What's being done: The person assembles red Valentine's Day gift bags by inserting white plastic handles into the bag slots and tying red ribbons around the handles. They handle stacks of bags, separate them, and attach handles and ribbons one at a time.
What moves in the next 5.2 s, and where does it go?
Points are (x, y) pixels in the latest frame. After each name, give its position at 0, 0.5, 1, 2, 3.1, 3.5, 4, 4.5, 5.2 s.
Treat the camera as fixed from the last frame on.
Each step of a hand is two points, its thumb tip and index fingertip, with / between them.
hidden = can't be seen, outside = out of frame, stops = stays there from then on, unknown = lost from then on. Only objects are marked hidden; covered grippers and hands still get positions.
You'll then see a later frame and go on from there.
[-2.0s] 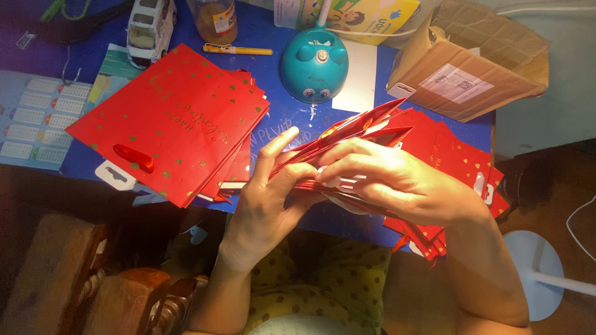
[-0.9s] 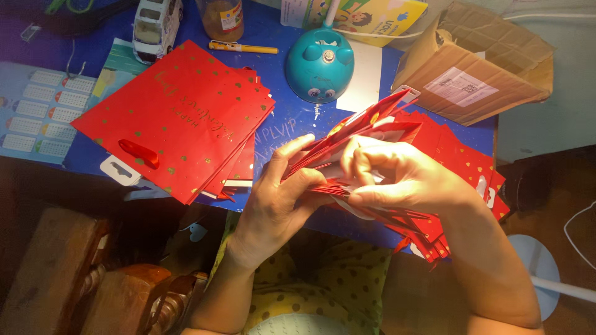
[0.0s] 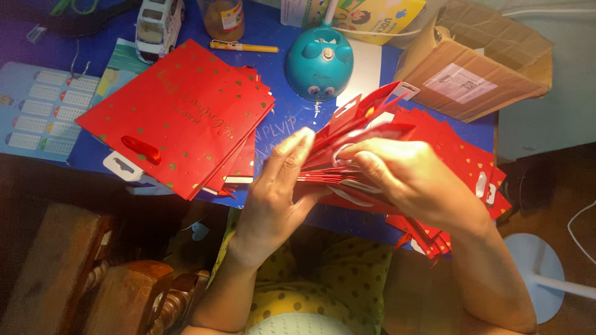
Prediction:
stack of red gift bags: (345, 158) (455, 183) outside hidden outside outside outside outside outside
left hand: (316, 189)/(301, 136) (487, 279)/(541, 216) unknown
right hand: (350, 157)/(341, 154) outside/(498, 214) unknown

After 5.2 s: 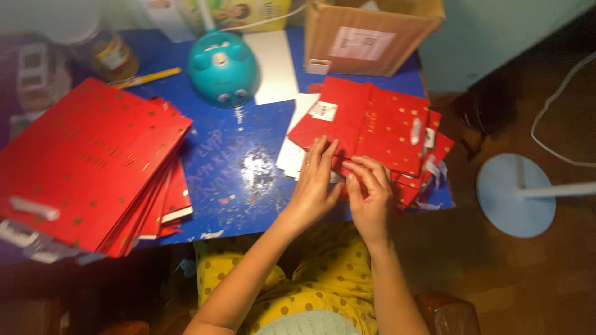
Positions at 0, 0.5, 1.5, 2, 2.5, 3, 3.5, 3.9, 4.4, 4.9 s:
stack of red gift bags: (368, 123) (369, 125) (360, 140) (275, 143) (233, 123) (231, 163) (215, 144) (219, 142) (226, 119) (128, 124)
left hand: (341, 184)/(333, 141) (365, 207)/(380, 144) (311, 161)/(312, 145) (254, 164)/(228, 140) (192, 150)/(181, 138) (208, 153)/(221, 143) (204, 168)/(218, 154) (232, 175)/(228, 161) (258, 207)/(252, 180) (161, 159)/(161, 133)
right hand: (350, 174)/(347, 163) (411, 181)/(427, 166) (403, 158)/(442, 130) (307, 153)/(326, 112) (292, 159)/(314, 120) (296, 176)/(293, 170) (258, 189)/(249, 187) (276, 184)/(261, 172) (287, 132)/(284, 122) (185, 80)/(175, 63)

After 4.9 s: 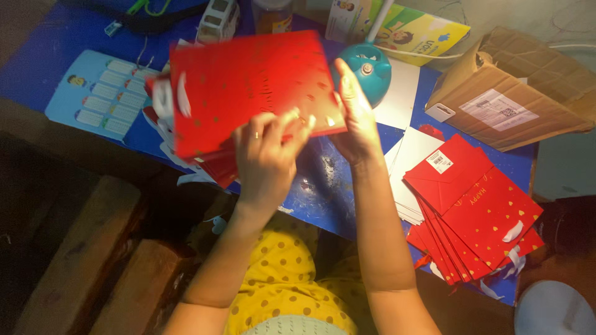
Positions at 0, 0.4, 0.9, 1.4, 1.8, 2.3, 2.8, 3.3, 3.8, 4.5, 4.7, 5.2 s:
stack of red gift bags: (253, 93) (233, 92) (227, 96) stops
stack of red gift bags with white ribbons: (473, 197) (473, 197) (473, 197) (473, 197) (473, 197) (477, 212) (484, 211) (368, 159) (371, 158) (375, 159) (374, 159) (384, 151)
left hand: (294, 143)/(309, 122) (294, 129)/(298, 110) (392, 210)/(403, 190) (446, 285)/(487, 241) (444, 281)/(481, 237) (464, 291)/(487, 235) (439, 200)/(470, 192) (348, 155)/(331, 128) (347, 161)/(337, 136) (357, 168)/(323, 119) (354, 165)/(351, 145) (354, 177)/(351, 174)
right hand: (344, 85)/(335, 66) (309, 138)/(322, 111) (409, 223)/(422, 204) (500, 287)/(525, 279) (533, 315)/(551, 304) outside/(581, 305) (533, 276)/(567, 262) (411, 192)/(463, 171) (417, 187)/(431, 171) (409, 162)/(416, 158) (408, 161)/(413, 158) (379, 171)/(386, 159)

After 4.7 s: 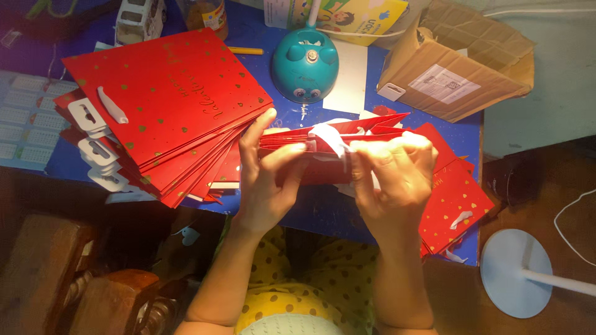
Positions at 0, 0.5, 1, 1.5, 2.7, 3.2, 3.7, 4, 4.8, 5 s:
stack of red gift bags with white ribbons: (328, 149) (335, 140) (337, 142) (337, 146) (339, 160) (339, 161) (340, 166) (340, 167) (352, 165) (354, 162)
left hand: (305, 159)/(295, 141) (307, 172)/(301, 170) (308, 173)/(309, 172) (304, 172)/(301, 164) (306, 174)/(299, 150) (307, 178)/(304, 165) (309, 181)/(307, 174) (307, 183)/(307, 178) (307, 181)/(307, 174) (304, 177)/(303, 172)
right hand: (355, 150)/(358, 147) (328, 164)/(332, 151) (338, 158)/(345, 159) (342, 176)/(334, 159) (330, 175)/(333, 161) (324, 177)/(330, 149) (329, 195)/(327, 171) (324, 205)/(323, 169) (323, 197)/(341, 169) (327, 203)/(333, 147)

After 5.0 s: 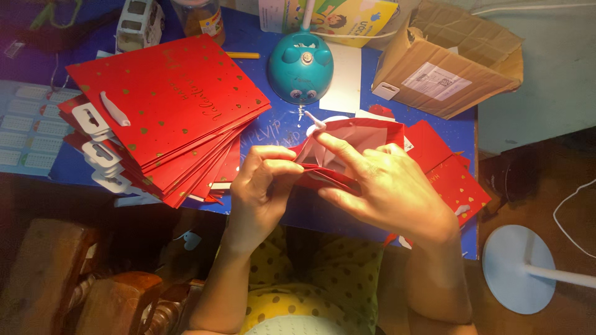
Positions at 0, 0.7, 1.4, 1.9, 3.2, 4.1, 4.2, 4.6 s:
stack of red gift bags with white ribbons: (346, 156) (343, 159) (321, 145) (326, 143) (177, 95) stops
stack of red gift bags with red and white ribbons: (445, 179) (445, 179) (445, 179) (445, 179) (445, 179) (445, 179) (445, 179) (440, 198)
left hand: (298, 171)/(298, 166) (304, 162)/(293, 152) (296, 146)/(269, 120) (288, 139)/(299, 122) (329, 182)/(334, 158) (416, 273)/(442, 223) (423, 268)/(440, 225) (422, 236)/(429, 220)
right hand: (322, 196)/(326, 142) (341, 174)/(356, 118) (372, 135)/(380, 121) (357, 139)/(375, 119) (331, 194)/(341, 169) (454, 263)/(498, 262) (468, 268)/(506, 268) (469, 267)/(492, 261)

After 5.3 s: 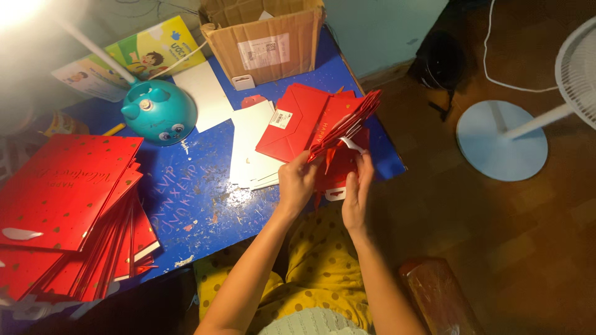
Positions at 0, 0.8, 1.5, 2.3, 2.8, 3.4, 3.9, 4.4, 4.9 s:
stack of red gift bags with red and white ribbons: (317, 126) (246, 71) (188, 145) (180, 143) (182, 149) (151, 151) (156, 155) (146, 158) (158, 159)
left hand: (316, 161)/(316, 151) (192, 134)/(186, 125) (176, 175)/(144, 161) (189, 182)/(162, 166) (191, 185)/(170, 176) (167, 190)/(130, 177) (164, 205)/(142, 199) (177, 210)/(145, 202) (184, 216)/(145, 213)
right hand: (353, 174)/(366, 152) (325, 157)/(345, 131) (230, 153)/(249, 110) (217, 166)/(209, 160) (207, 145)/(195, 135) (194, 173)/(166, 161) (181, 220)/(191, 189) (177, 235)/(142, 190) (202, 233)/(184, 195)

